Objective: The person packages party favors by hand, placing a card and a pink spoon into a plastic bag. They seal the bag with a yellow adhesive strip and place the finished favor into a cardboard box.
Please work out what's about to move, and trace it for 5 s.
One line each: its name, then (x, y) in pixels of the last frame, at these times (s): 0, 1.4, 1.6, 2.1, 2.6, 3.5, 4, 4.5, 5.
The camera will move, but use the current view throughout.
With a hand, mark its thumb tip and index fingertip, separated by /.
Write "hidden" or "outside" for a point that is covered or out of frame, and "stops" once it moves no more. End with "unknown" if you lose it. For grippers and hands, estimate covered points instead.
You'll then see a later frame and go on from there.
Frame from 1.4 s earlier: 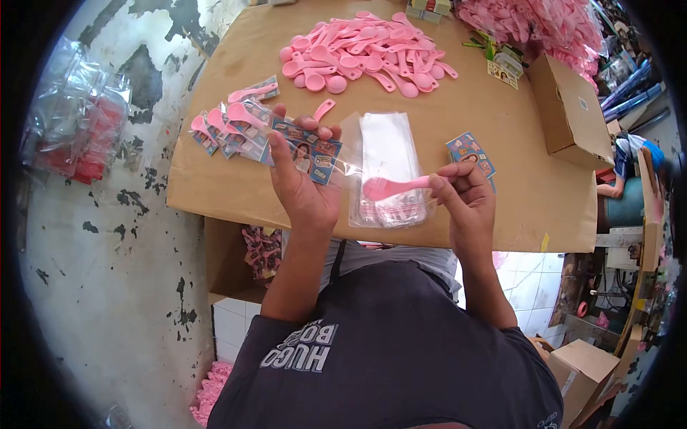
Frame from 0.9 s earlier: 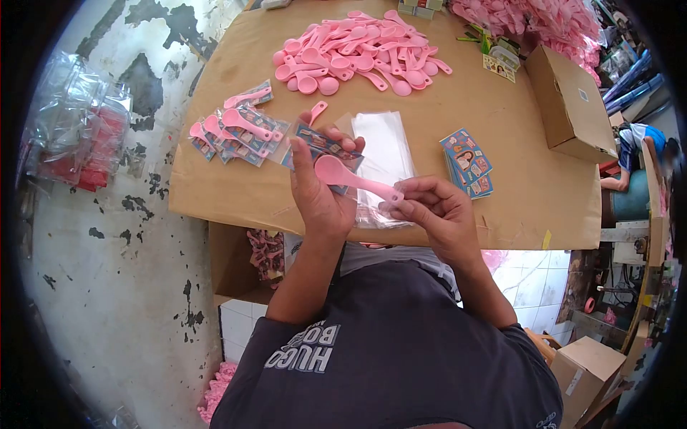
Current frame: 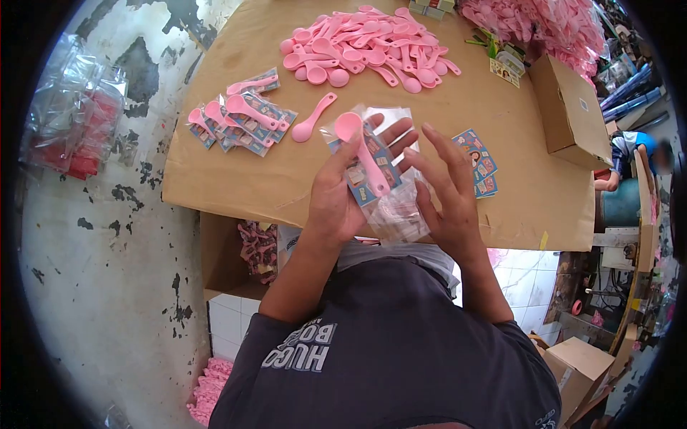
pink plastic spoon: (363, 153) hidden hidden hidden hidden hidden (262, 114) (267, 123) (267, 123)
clear bag with printed card: (366, 166) (409, 204) (413, 205) (386, 188) (398, 189) (402, 190) (263, 121) (268, 128) (268, 128)
left hand: (350, 123)/(380, 111) (418, 194)/(413, 137) (419, 197)/(421, 146) (387, 168)/(392, 154) (387, 165)/(393, 150) (392, 181)/(391, 154) (254, 133)/(264, 104) (277, 152)/(283, 137) (350, 160)/(365, 178)
right hand: (426, 181)/(410, 150) (440, 151)/(441, 133) (450, 150)/(453, 136) (487, 161)/(485, 162) (426, 163)/(419, 156) (421, 182)/(428, 146) (431, 172)/(433, 155) (402, 180)/(406, 173) (400, 179)/(406, 171)

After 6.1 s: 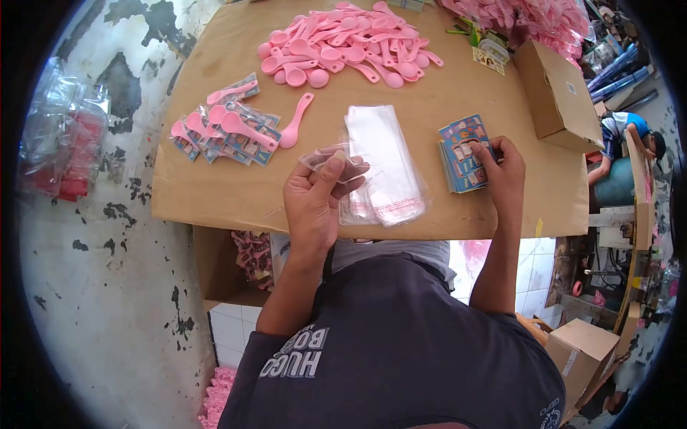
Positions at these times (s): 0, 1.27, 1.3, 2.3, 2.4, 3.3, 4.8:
pink plastic spoon: (296, 120) (296, 120) (296, 120) (296, 120) (296, 120) (296, 120) (334, 169)
clear plastic bag: (338, 168) (352, 170) (351, 170) (375, 173) (373, 181) (265, 182) (344, 182)
blue printed card with yellow back: (465, 140) (390, 178) (387, 181) (375, 178) (370, 185) (254, 178) (335, 175)
left hand: (334, 157)/(339, 146) (350, 155)/(351, 134) (351, 156)/(352, 134) (364, 162)/(345, 119) (353, 160)/(327, 107) (229, 156)/(239, 138) (293, 149)/(321, 124)
right hand: (475, 143)/(482, 148) (407, 183)/(401, 180) (404, 187)/(397, 183) (394, 180)/(390, 180) (388, 185)/(387, 185) (357, 162)/(355, 156) (379, 200)/(385, 178)

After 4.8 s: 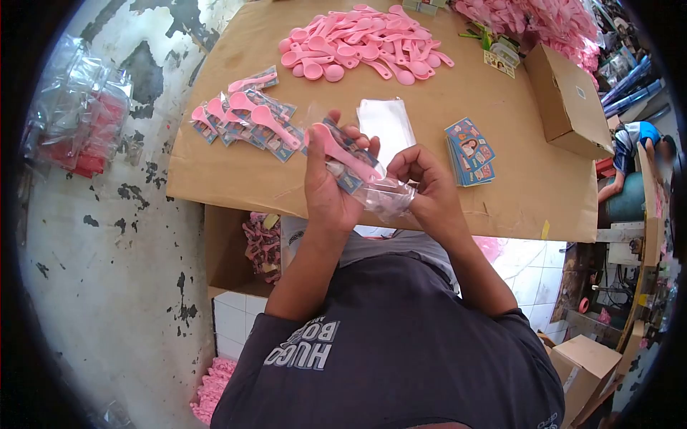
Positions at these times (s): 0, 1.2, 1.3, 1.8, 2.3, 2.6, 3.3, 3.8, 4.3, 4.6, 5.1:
pink plastic spoon: (343, 156) hidden hidden hidden hidden hidden hidden hidden hidden hidden (316, 137)
clear plastic bag: (351, 164) (400, 186) (397, 184) (388, 198) (391, 204) (386, 198) (387, 180) (395, 188) (407, 199) (398, 191) (317, 139)
blue printed card with yellow back: (343, 159) (400, 189) (398, 189) (388, 203) (389, 207) (386, 198) (388, 178) (395, 187) (409, 198) (398, 190) (315, 140)
left hand: (305, 129)/(332, 110) (360, 160)/(383, 134) (383, 169)/(395, 140) (394, 181)/(387, 134) (394, 196)/(395, 149) (389, 177)/(385, 142) (388, 160)/(389, 146) (377, 165)/(384, 153) (377, 176)/(382, 174) (385, 180)/(381, 151) (294, 145)/(303, 124)
right hand: (383, 183)/(390, 164) (411, 180)/(423, 135) (407, 181)/(422, 134) (415, 159)/(419, 136) (420, 147)/(417, 137) (520, 127)/(521, 119) (445, 166)/(439, 152) (419, 161)/(410, 153) (437, 174)/(428, 178) (414, 176)/(422, 145) (405, 177)/(409, 155)

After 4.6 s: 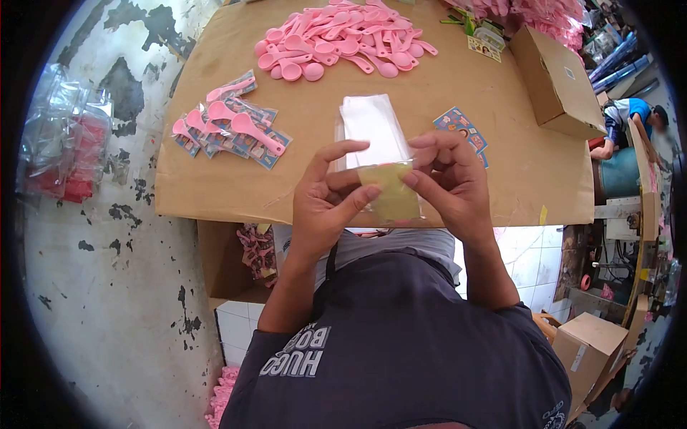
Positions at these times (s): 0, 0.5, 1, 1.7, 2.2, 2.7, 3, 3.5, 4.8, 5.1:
pink plastic spoon: hidden (299, 142) (274, 111) (221, 145) stops
clear plastic bag: (389, 193) (301, 145) (275, 117) (222, 149) stops
blue printed card with yellow back: (389, 193) (304, 147) (277, 119) (221, 153) hidden hidden hidden (218, 155) stops
pile of bagged pink spoons: (217, 127) (217, 127) (217, 127) (185, 121) stops
handful of pink spoons: hidden (292, 67) (292, 67) (292, 67) (292, 67) (297, 83) (289, 122) (286, 125) (295, 116) (302, 107)
left hand: (374, 182)/(368, 152) (276, 154)/(283, 131) (286, 132)/(275, 99) (214, 159)/(217, 144) (271, 76)/(269, 55) (296, 77)/(292, 59) (292, 114)/(290, 95) (289, 127)/(287, 100) (249, 84)/(265, 70) (316, 116)/(282, 77)
right hand: (405, 175)/(410, 142) (395, 176)/(397, 153) (409, 175)/(409, 168) (409, 184)/(408, 176) (425, 182)/(424, 175) (429, 194)/(428, 185) (401, 194)/(401, 185) (303, 87)/(289, 83) (273, 95)/(289, 74) (376, 78)/(374, 60)

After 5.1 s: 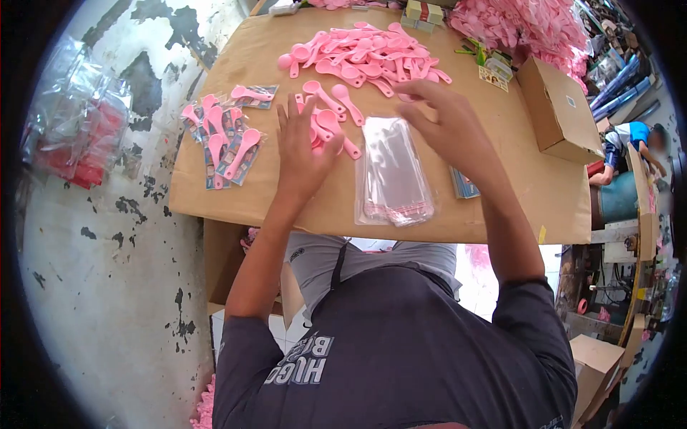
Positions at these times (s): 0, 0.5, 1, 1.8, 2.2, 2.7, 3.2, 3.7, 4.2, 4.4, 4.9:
blue printed card with yellow back: (469, 156) (469, 156) (469, 155) (485, 150) (494, 148) (512, 149) (392, 192) (393, 191) (401, 170) (405, 168) (393, 181)
clear plastic bag: hidden hidden hidden (383, 171) (383, 171) (383, 171) (383, 171) (374, 168) (350, 163) (342, 154) (322, 157)
handful of pink spoons: (328, 122) (336, 102) (326, 98) stops
left hand: (342, 132)/(314, 92) (352, 117)/(351, 85) (325, 153)/(318, 158) (390, 172)/(362, 165) (366, 159)/(359, 166) (354, 155)/(352, 165) (371, 160)/(363, 167) (361, 158)/(360, 167) (346, 151)/(348, 155) (339, 148)/(341, 154) (321, 148)/(320, 147)
right hand: (403, 103)/(402, 86) (492, 167)/(500, 153) (478, 165)/(487, 158) (487, 159)/(488, 157) (494, 160)/(489, 168) (512, 162)/(504, 161) (408, 199)/(410, 194) (410, 201)/(409, 194) (414, 177)/(413, 185) (417, 177)/(417, 186) (407, 188)/(409, 190)

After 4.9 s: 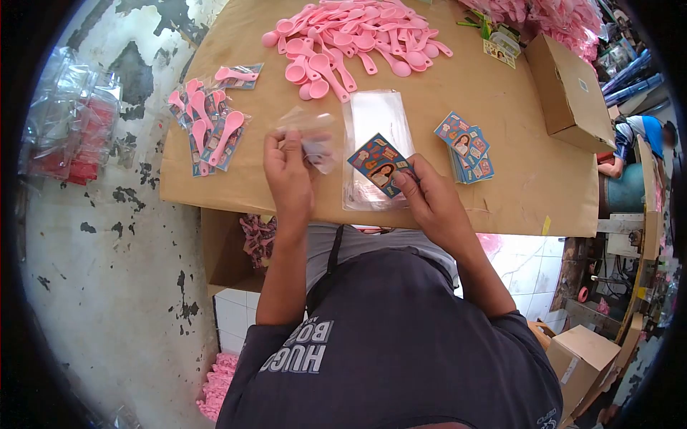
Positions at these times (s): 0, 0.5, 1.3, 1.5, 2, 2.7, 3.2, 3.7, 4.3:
blue printed card with yellow back: (382, 165) (390, 159) (383, 158) (375, 157) (387, 158) (346, 165) (254, 173) (235, 177) (269, 151)
clear plastic bag: (309, 137) (324, 137) (376, 147) (368, 148) (375, 146) (359, 170) (272, 170) (254, 175) (286, 152)
pink plastic spoon: hidden hidden hidden hidden (328, 76) (328, 76) (328, 76) (324, 47) (317, 165)
left hand: (303, 130)/(304, 128) (323, 133)/(323, 122) (376, 156)/(377, 136) (366, 155)/(364, 132) (394, 163)/(384, 124) (352, 146)/(354, 103) (222, 149)/(235, 131) (206, 160)/(221, 136) (236, 137)/(257, 108)
right hand: (398, 173)/(401, 174) (406, 165)/(405, 164) (402, 165)/(395, 163) (403, 163)/(405, 160) (413, 159)/(410, 152) (374, 170)/(400, 174) (345, 85)/(349, 78) (325, 62)/(341, 60) (351, 181)/(343, 168)

